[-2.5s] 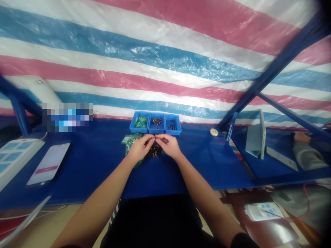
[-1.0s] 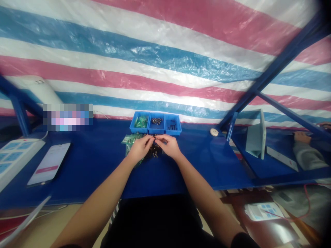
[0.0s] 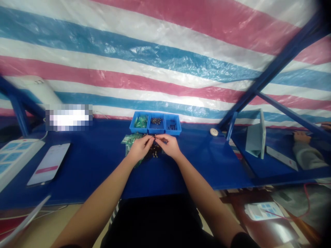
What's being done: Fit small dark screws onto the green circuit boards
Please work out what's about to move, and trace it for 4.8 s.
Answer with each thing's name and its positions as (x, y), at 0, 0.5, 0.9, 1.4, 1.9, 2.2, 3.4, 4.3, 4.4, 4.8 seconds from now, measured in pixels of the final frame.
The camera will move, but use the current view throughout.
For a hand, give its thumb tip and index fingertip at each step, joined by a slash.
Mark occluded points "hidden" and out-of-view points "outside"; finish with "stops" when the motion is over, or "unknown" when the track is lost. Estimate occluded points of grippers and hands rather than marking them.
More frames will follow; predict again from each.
right hand: (157, 140)/(155, 137) (157, 141)/(156, 137) (157, 140)/(156, 136) (157, 140)/(156, 136) (157, 141)/(155, 137) (157, 141)/(156, 137) (157, 141)/(156, 137) (161, 135)/(160, 129) (164, 136)/(162, 134) (164, 154)/(165, 145)

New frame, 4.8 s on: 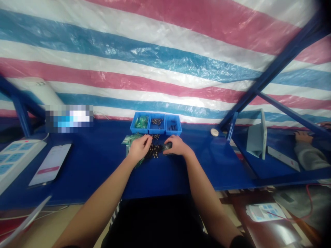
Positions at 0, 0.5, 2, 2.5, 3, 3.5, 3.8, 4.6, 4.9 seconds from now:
small green plastic bag: (168, 146) (163, 139) (156, 137) stops
left hand: (151, 139)/(152, 140) (155, 142)/(156, 139) (153, 139)/(150, 132) (152, 139)/(152, 137) (151, 140)/(153, 137) (151, 139)/(149, 135) (152, 139)/(150, 133) (150, 139)/(152, 137) (152, 139)/(150, 134)
right hand: (164, 155)/(165, 145) (161, 142)/(161, 134) (161, 137)/(161, 136) (161, 138)/(160, 138) (164, 133)/(161, 137) (161, 137)/(161, 135) (161, 138)/(161, 137) (163, 136)/(161, 136) (162, 137)/(162, 133)

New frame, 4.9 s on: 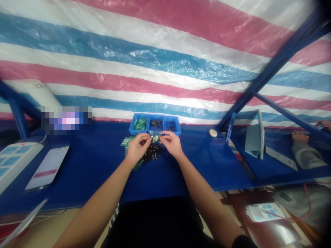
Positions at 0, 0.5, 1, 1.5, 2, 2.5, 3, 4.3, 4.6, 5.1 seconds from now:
left hand: (151, 140)/(149, 135) (150, 140)/(150, 137) (150, 139)/(150, 138) (150, 140)/(150, 138) (150, 140)/(150, 138) (150, 140)/(147, 131) (153, 143)/(153, 141) (150, 139)/(150, 138) (149, 139)/(149, 136) (149, 139)/(149, 136)

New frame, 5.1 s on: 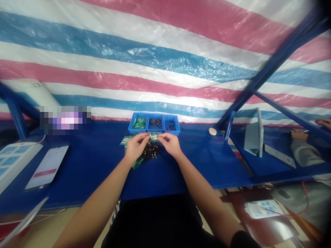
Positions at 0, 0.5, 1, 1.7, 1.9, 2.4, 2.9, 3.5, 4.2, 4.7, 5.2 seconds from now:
left hand: (149, 138)/(149, 135) (149, 139)/(150, 137) (149, 139)/(147, 134) (154, 142)/(154, 135) (150, 140)/(151, 136) (148, 140)/(150, 138) (149, 140)/(148, 136) (147, 139)/(147, 136) (137, 130)/(137, 128) (140, 132)/(140, 127) (141, 135)/(143, 134)
right hand: (159, 138)/(159, 137) (159, 137)/(159, 136) (158, 138)/(159, 137) (167, 142)/(166, 141) (161, 138)/(161, 138) (159, 138)/(158, 136) (159, 137)/(161, 133) (158, 137)/(157, 135) (159, 140)/(156, 140) (158, 143)/(156, 142) (159, 146)/(156, 146)

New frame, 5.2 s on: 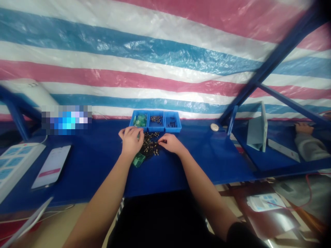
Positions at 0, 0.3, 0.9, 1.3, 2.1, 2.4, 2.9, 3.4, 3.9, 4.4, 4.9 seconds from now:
small dark screw: (158, 143) (157, 142) (159, 138) (155, 138) (156, 137) stops
left hand: (142, 133)/(144, 131) (150, 137)/(152, 137) (150, 138)/(153, 136) stops
right hand: (160, 143)/(158, 143) (160, 143)/(158, 143) (160, 140)/(158, 140) (157, 140)/(156, 139) (157, 139)/(155, 136) stops

